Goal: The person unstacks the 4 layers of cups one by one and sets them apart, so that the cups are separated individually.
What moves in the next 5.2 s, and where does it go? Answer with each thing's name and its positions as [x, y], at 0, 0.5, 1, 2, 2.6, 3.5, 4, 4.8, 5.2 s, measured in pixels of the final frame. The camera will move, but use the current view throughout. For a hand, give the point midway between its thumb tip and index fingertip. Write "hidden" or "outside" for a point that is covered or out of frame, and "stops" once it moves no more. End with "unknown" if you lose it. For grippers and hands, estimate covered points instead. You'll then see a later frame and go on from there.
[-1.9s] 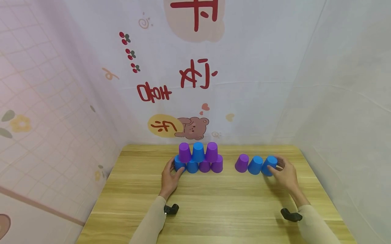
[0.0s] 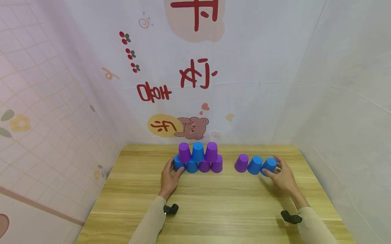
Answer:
right hand: [270, 164] [272, 161] [274, 157] [263, 149] [250, 146] [223, 146] [215, 148] [211, 148] [211, 149]

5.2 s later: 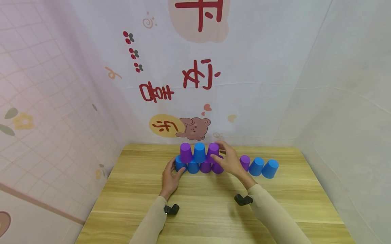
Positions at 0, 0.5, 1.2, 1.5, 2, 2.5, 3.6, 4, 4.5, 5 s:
purple plastic cup: [213, 152] [213, 152] [215, 148] [216, 147] [226, 145] [241, 145] [270, 146] [279, 148] [287, 150] [293, 155]
right hand: [213, 150] [213, 150] [215, 145] [217, 143] [226, 142] [243, 142] [275, 143] [284, 145] [293, 147] [298, 152]

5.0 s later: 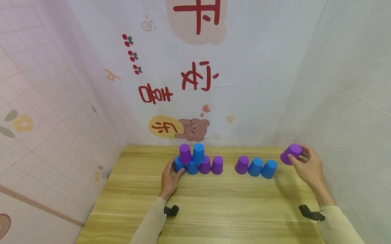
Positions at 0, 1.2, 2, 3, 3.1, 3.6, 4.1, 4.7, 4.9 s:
purple plastic cup: [291, 155] [284, 170] stops
right hand: [296, 152] [289, 168] [287, 170] [288, 166] [289, 165] [292, 158] [286, 153] [264, 149] [256, 148]

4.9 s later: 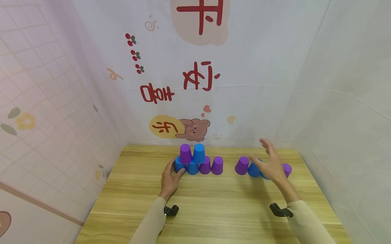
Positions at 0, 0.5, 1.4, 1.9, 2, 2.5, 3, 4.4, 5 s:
blue plastic cup: [199, 154] [199, 154] [199, 154] [199, 154] [199, 154] [199, 153] [199, 153] [218, 152] [231, 157]
right hand: [256, 148] [231, 147] [203, 148] [199, 149] [198, 149] [197, 150] [198, 149] [218, 148] [232, 154]

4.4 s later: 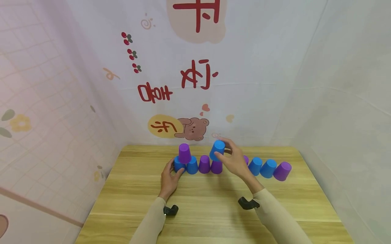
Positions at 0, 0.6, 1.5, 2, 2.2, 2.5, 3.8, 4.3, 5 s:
blue plastic cup: [218, 150] [230, 156] [247, 167] [245, 173] stops
right hand: [217, 147] [231, 153] [249, 165] [247, 170] [247, 171] [246, 172] [245, 173] [246, 173] [249, 164]

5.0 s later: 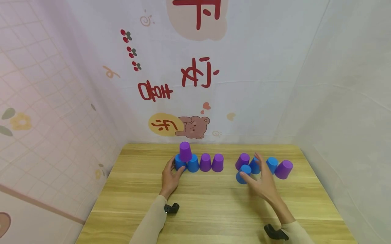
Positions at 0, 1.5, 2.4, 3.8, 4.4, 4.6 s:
right hand: [250, 164] [206, 149] [187, 147] [184, 148] [188, 144] [189, 143]

